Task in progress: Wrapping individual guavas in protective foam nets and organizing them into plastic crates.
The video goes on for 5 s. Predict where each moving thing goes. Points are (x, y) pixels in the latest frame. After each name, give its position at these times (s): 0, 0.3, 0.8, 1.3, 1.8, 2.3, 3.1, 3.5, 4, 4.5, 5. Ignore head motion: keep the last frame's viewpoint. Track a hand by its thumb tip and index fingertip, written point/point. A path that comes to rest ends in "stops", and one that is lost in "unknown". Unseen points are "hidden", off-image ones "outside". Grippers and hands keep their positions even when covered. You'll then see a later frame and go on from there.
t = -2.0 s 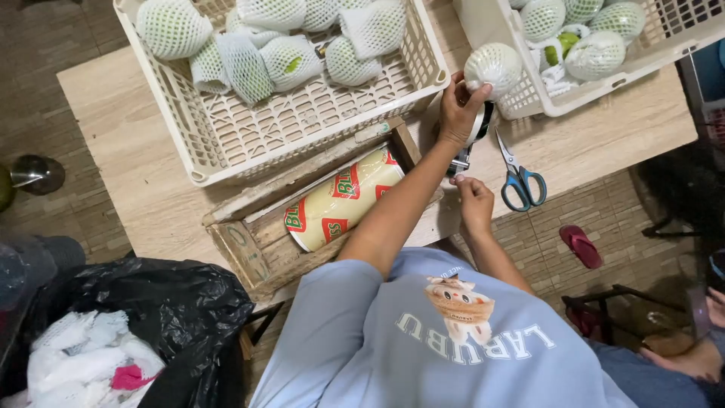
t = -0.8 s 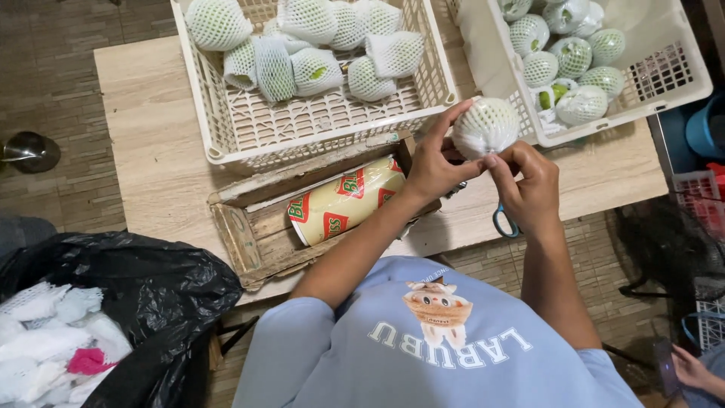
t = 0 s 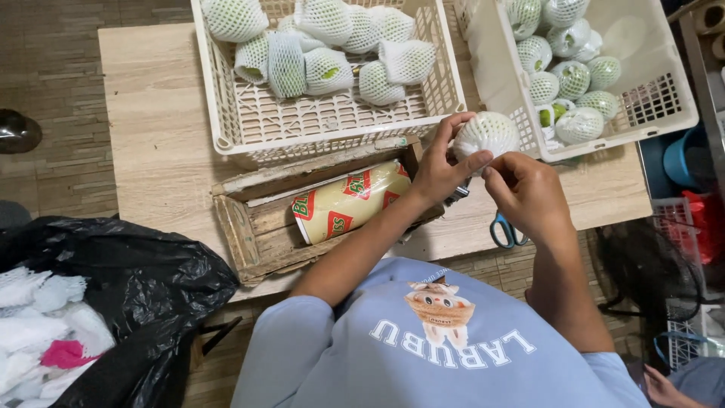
guava in white foam net and cling film: (487, 138) (480, 138) (472, 146) (468, 195) (469, 194) (469, 191) (463, 209) (466, 199) (460, 198) (447, 205) (434, 211)
left hand: (484, 150)/(468, 111) (476, 151)/(460, 111) (487, 182)/(467, 137) (466, 197)/(462, 178) (462, 186)/(459, 179) (452, 190)/(451, 183) (459, 231)/(443, 197) (430, 208)/(429, 211) (449, 197)/(449, 194) (439, 222)/(434, 205) (429, 192)/(426, 183)
right hand: (488, 171)/(488, 178) (488, 169)/(487, 177) (540, 181)/(496, 135) (469, 235)/(473, 151) (462, 225)/(466, 151) (462, 224)/(475, 154) (436, 232)/(478, 194) (436, 216)/(483, 181) (440, 223)/(474, 167) (449, 226)/(441, 169) (443, 226)/(420, 177)

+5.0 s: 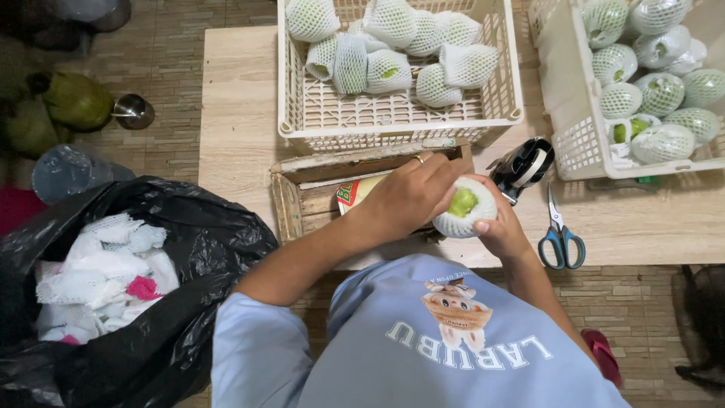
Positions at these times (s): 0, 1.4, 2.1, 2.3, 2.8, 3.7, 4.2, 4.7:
guava in white foam net and cling film: (466, 207) (448, 221) (435, 185) (435, 172) (447, 194) (441, 181) (482, 171) (567, 125)
left hand: (458, 184)/(458, 175) (428, 224)/(452, 196) (413, 162)/(424, 158) (425, 162)/(435, 160) (432, 185)/(442, 183) (425, 181)/(427, 172) (468, 173)/(470, 158) (566, 142)/(544, 119)
right hand: (475, 225)/(461, 176) (491, 194)/(408, 229) (444, 225)/(462, 156) (472, 155)/(456, 137) (491, 183)/(465, 160) (421, 209)/(467, 172) (479, 223)/(540, 163) (518, 193)/(510, 195)

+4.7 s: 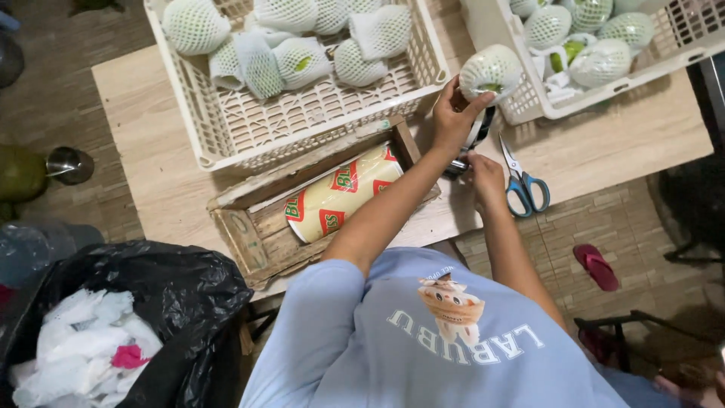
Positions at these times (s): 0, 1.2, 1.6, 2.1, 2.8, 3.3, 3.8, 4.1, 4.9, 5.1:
guava in white foam net and cling film: (492, 74) (488, 105) (448, 121) (441, 130) (423, 141) (396, 136) (578, 5) outside stops
left hand: (494, 94)/(468, 72) (486, 124)/(459, 85) (447, 124)/(431, 83) (423, 140)/(430, 97) (417, 149)/(411, 109) (388, 159)/(376, 105) (403, 172)/(380, 120) (349, 163)/(334, 130) (407, 62)/(394, 2) (403, 72)/outside
right hand: (467, 151)/(460, 155) (475, 182)/(472, 190) (463, 142)/(468, 166) (451, 140)/(472, 164) (445, 154)/(464, 171) (448, 152)/(436, 116) outside/(581, 13) outside (524, 85)/(518, 80) (487, 73)/(486, 59)

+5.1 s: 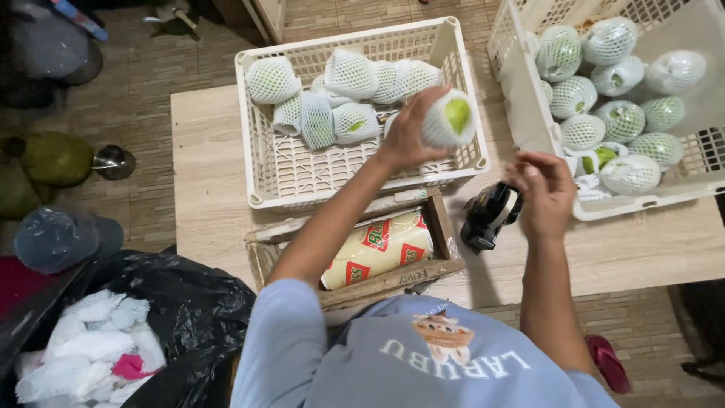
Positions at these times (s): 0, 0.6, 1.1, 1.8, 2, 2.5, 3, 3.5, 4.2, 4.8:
guava in loose white foam net: (450, 119) (421, 221) (456, 213) (431, 244) (421, 239) (423, 227) (391, 215) (404, 218) (402, 219) (401, 231)
left hand: (454, 151)/(447, 91) (431, 250)/(416, 166) (457, 281)/(427, 175) (446, 283)/(412, 206) (383, 202)/(397, 196) (363, 218)/(380, 198) (376, 208)/(384, 187) (415, 236)/(406, 193) (422, 232)/(401, 189) (425, 265)/(401, 206)
right hand: (530, 167)/(531, 155) (442, 236)/(442, 192) (445, 230)/(441, 206) (419, 243)/(419, 231) (428, 243)/(429, 237) (438, 234)/(426, 216) (421, 237)/(433, 210) (427, 235)/(434, 199) (417, 239)/(436, 203) (405, 243)/(417, 213)

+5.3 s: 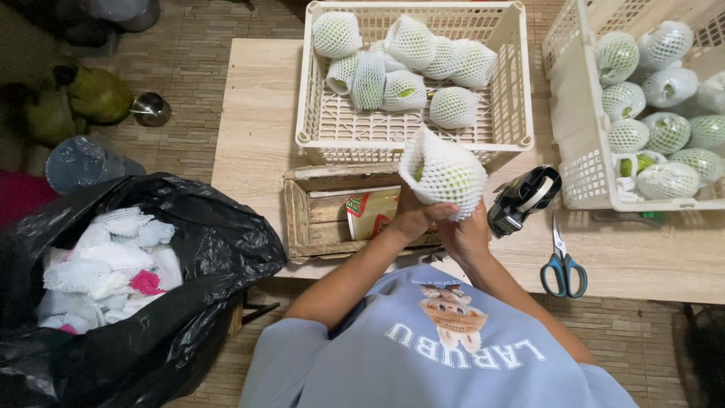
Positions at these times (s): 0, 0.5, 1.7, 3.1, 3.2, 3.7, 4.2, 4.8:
guava in loose white foam net: (444, 172) (452, 167) (443, 157) (449, 205) (453, 205) (455, 196) (486, 181) (435, 214)
left hand: (461, 212)/(446, 166) (448, 201)/(427, 131) (443, 166)/(439, 145) (443, 177)/(440, 175) (424, 178)/(430, 178) (385, 212)/(376, 208) (426, 195)/(430, 168) (441, 141)/(444, 147)
right hand: (443, 196)/(456, 161) (445, 189)/(463, 159) (463, 190)/(480, 147) (459, 221)/(444, 190) (461, 220)/(446, 189) (463, 208)/(449, 178) (522, 198)/(472, 153) (450, 208)/(443, 209)

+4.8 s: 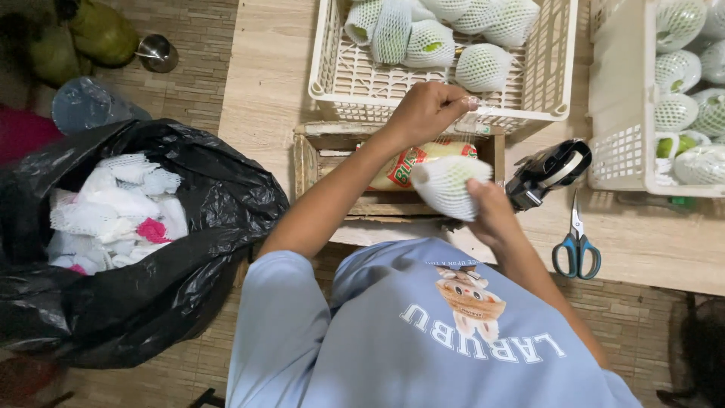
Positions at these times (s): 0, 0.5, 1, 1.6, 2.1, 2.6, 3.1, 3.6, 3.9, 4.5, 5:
guava in loose white foam net: (451, 185) (431, 182) (431, 172) (435, 159) (431, 162) (436, 161) (433, 169) (416, 204) (421, 201) (421, 179) (425, 177)
blue-handled scissors: (577, 239) (577, 239) (577, 239) (577, 239) (577, 239) (577, 239) (577, 239) (577, 239) (573, 236) (595, 254) (494, 165)
left hand: (468, 103)/(471, 112) (493, 136)/(485, 132) (450, 222)/(445, 219) (423, 156)/(411, 152) (434, 162)/(417, 137) (439, 182)/(416, 142) (419, 201)/(400, 174) (415, 191)/(407, 186) (419, 205)/(415, 181) (417, 180)/(417, 167) (420, 177)/(422, 164)
right hand: (468, 180)/(460, 180) (440, 154)/(431, 168) (460, 147)/(428, 163) (439, 153)/(438, 145) (488, 174)/(472, 183) (484, 150)/(432, 174) (439, 174)/(432, 149) (473, 234)/(466, 205) (567, 242)/(589, 252) (576, 271)/(590, 241) (509, 183)/(506, 148)

